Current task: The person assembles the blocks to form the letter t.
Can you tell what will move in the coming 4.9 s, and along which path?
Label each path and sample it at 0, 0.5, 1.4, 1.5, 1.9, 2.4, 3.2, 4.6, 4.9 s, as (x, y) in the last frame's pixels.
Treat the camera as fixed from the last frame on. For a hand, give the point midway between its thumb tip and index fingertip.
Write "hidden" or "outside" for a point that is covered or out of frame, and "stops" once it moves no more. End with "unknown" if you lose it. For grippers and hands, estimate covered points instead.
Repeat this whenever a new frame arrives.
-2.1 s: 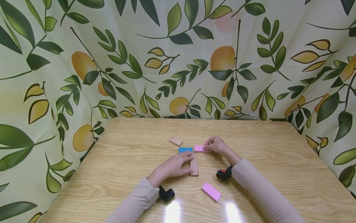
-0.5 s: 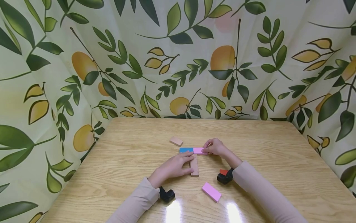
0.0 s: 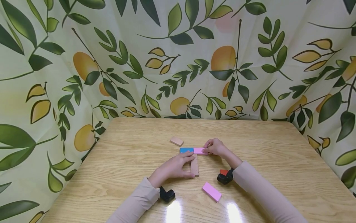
left hand: (197, 168) (196, 168) (195, 164) (194, 163) (189, 157) (183, 150) (174, 141) stops
right hand: (205, 151) (205, 151) (207, 150) (207, 150) (203, 155) (199, 160) (194, 163) (193, 165) unknown

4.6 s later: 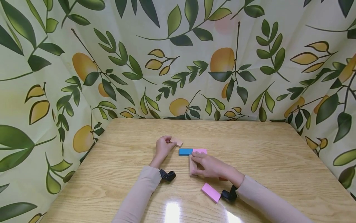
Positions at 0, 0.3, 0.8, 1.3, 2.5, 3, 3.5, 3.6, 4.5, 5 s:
short natural wooden block: (177, 142) (178, 143) (178, 142) (179, 143) (180, 142) (182, 142) (183, 142) (183, 142) (184, 143) (186, 143)
left hand: (176, 141) (176, 141) (177, 140) (177, 140) (179, 140) (180, 140) (181, 139) (181, 139) stops

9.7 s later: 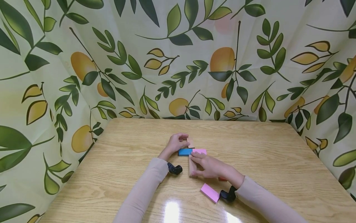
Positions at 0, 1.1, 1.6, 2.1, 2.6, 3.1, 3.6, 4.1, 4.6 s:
left hand: (191, 140) (191, 140) (192, 141) (192, 141) (192, 141) (192, 142) (191, 143) (192, 147) (194, 152)

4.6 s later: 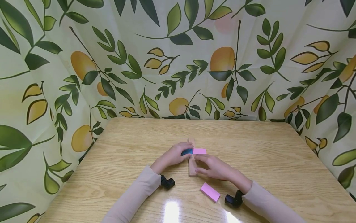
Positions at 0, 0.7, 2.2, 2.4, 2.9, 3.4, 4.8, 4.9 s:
left hand: (194, 152) (196, 159) (196, 161) unknown
right hand: (196, 165) (201, 164) (215, 167) (218, 167) (222, 169) (225, 174) (227, 180) (227, 180)

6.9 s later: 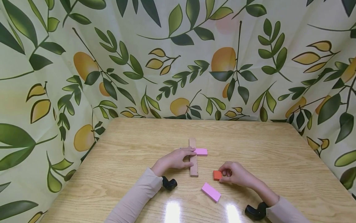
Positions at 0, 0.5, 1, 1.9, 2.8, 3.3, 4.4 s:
red square block: (218, 175) (217, 176) (215, 175) (212, 175) (210, 175) (209, 175) (206, 177)
right hand: (221, 179) (220, 180) (219, 180) (216, 180) (214, 180) (212, 181) (210, 183)

